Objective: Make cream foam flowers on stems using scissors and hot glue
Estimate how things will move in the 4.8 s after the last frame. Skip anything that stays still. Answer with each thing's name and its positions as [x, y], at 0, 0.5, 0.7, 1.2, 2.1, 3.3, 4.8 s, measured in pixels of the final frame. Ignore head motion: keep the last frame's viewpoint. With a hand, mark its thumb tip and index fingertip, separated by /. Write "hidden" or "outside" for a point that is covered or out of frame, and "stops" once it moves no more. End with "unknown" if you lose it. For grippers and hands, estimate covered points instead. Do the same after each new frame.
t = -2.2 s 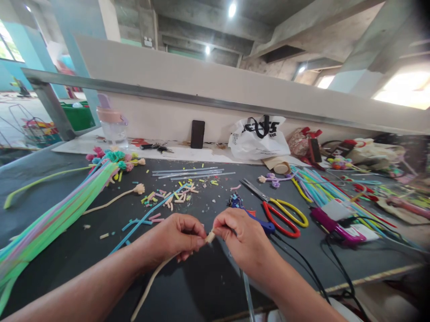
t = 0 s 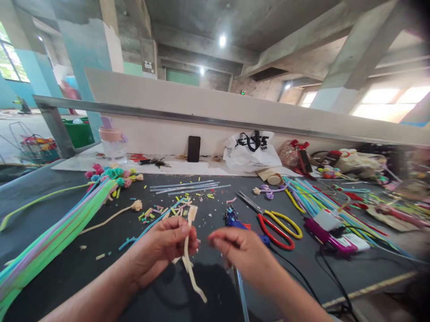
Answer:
cream pipe-cleaner stem with flower head: [186, 253] [181, 255] [181, 256] [180, 257] [178, 260] [180, 259] [178, 265]
blue hot glue gun: [241, 226] [238, 229] [240, 224] [249, 223] [235, 235] [248, 222] [232, 220]
left hand: [192, 229]/[189, 232] [192, 230]/[188, 237] [193, 231]/[188, 238] [192, 225]/[188, 235] [194, 227]/[188, 239] [191, 224]/[186, 234] [198, 239]/[189, 247]
right hand: [214, 239]/[208, 241] [253, 243]/[239, 223] [249, 235]/[241, 215] [232, 234]/[231, 235] [219, 247]/[225, 245] [232, 234]/[238, 231] [217, 230]/[215, 236]

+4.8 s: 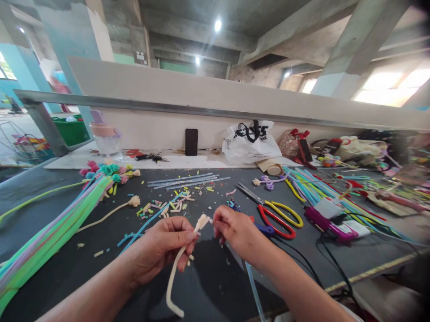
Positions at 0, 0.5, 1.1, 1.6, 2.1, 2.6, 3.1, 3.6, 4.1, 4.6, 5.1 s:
cream pipe-cleaner stem with flower head: [177, 260] [179, 268] [178, 275] [178, 275] [177, 275] [173, 277] [177, 273] [190, 255] [205, 260] [206, 262] [213, 246]
short cream petal piece: [210, 220] [218, 230] hidden hidden hidden hidden hidden hidden hidden hidden hidden
left hand: [197, 232]/[188, 242] [200, 250]/[193, 253] [203, 259]/[197, 262] [203, 260]/[197, 265] [204, 261]/[197, 264] [203, 261]/[198, 265] [202, 255]/[196, 257] [197, 230]/[193, 239] [205, 236]/[194, 240] [208, 243]/[199, 246] [188, 224]/[185, 221]
right hand: [217, 223]/[215, 228] [226, 226]/[226, 236] [231, 240]/[221, 250] [229, 242]/[219, 252] [225, 242]/[219, 254] [225, 241]/[219, 253] [224, 235]/[211, 240] [202, 231]/[191, 235] [197, 240]/[198, 238] [204, 242]/[208, 246] [210, 235]/[210, 241]

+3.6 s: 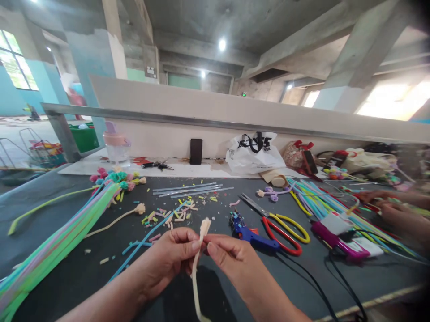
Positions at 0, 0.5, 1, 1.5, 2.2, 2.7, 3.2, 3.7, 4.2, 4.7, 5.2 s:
cream pipe-cleaner stem with flower head: [195, 267] [209, 273] [210, 275] [217, 259] [214, 261] [211, 262] [210, 262] [211, 261] [211, 264] [236, 247] [259, 233]
left hand: [201, 242]/[197, 250] [209, 248]/[198, 252] [212, 255]/[203, 258] [193, 234]/[190, 232] [196, 236]/[193, 233] [196, 236]/[192, 236] [195, 236]/[192, 237] [197, 237]/[193, 236] [202, 239]/[196, 228] [185, 215]/[181, 223] [190, 179]/[183, 201]
right hand: [207, 242]/[195, 245] [202, 251]/[202, 249] [209, 254]/[212, 258] [214, 247]/[214, 253] [207, 248]/[206, 236] [202, 247]/[198, 248] [201, 246]/[199, 253] [202, 245]/[198, 250] [202, 247]/[199, 252] [228, 227]/[224, 231] [249, 214]/[247, 216]

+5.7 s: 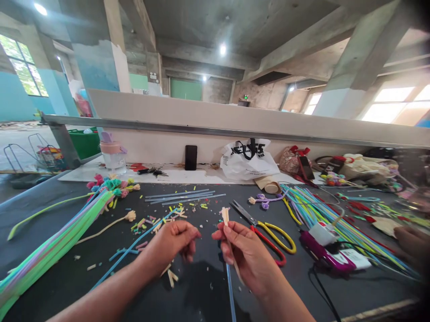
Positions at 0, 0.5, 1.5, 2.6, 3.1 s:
cream pipe-cleaner stem with flower head: [232, 253] [208, 254] [203, 258] [199, 273] [179, 256]
left hand: [201, 228]/[200, 238] [192, 244]/[198, 241] [188, 251]/[192, 239] [194, 247]/[201, 264] [182, 234]/[178, 240]
right hand: [225, 226]/[222, 229] [201, 247]/[199, 252] [201, 255]/[194, 264] [192, 243]/[186, 268] [180, 260]/[174, 280]

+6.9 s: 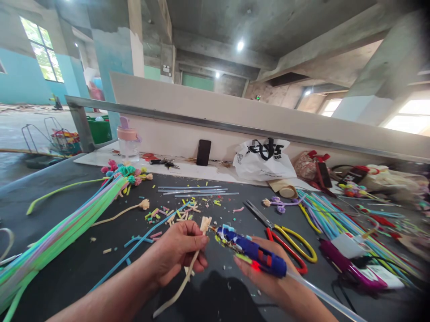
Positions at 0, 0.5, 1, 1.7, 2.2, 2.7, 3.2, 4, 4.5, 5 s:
cream pipe-cleaner stem with flower head: [189, 273] [188, 273] [185, 265] [179, 262] [185, 268] [190, 272] [188, 279] [189, 283] stops
blue hot glue gun: [253, 252] [251, 253] [249, 243] [255, 254] stops
short cream petal piece: hidden hidden hidden hidden [207, 255] [212, 252] [225, 243] hidden hidden hidden
left hand: [211, 238]/[199, 240] [210, 239]/[200, 240] [206, 231]/[196, 235] [200, 226]/[193, 231] [208, 238]/[199, 242] [212, 246]/[204, 248] [216, 252]/[210, 257] [217, 266]/[211, 268] stops
right hand: [237, 259]/[245, 266] [237, 260]/[247, 271] [256, 258]/[253, 249] [192, 275]/[194, 278] [217, 258]/[210, 263] [215, 253]/[216, 257] [235, 241]/[235, 247] [228, 252]/[230, 257] [230, 251]/[230, 259] [227, 254]/[229, 259]

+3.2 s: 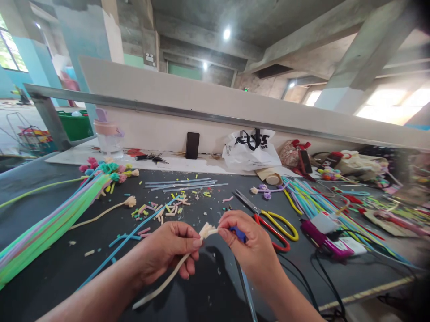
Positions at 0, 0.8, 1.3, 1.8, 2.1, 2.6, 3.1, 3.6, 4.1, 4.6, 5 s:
cream pipe-cleaner stem with flower head: [176, 269] [177, 273] [177, 274] [177, 274] [178, 273] [178, 272] [175, 263] [175, 255] [183, 252] [179, 248] [180, 248]
blue hot glue gun: [240, 234] [240, 234] [240, 234] [240, 234] [240, 234] [240, 234] [240, 234] [242, 234] [252, 215] [243, 253] [238, 257]
left hand: [204, 241]/[199, 246] [205, 253]/[200, 256] [204, 253]/[200, 255] [204, 256]/[201, 257] [204, 254]/[200, 256] [204, 254]/[199, 256] [200, 235]/[195, 244] [193, 223]/[195, 229] [198, 225]/[193, 231] [196, 220]/[191, 227] [196, 224]/[192, 232]
right hand: [222, 228]/[222, 234] [216, 239]/[218, 244] [218, 238]/[218, 245] [215, 241]/[217, 246] [216, 237]/[215, 241] [215, 234]/[214, 237] [232, 218]/[229, 218] [256, 248]/[242, 227] [247, 225]/[248, 218] [240, 257]/[234, 249] [238, 256]/[231, 255]

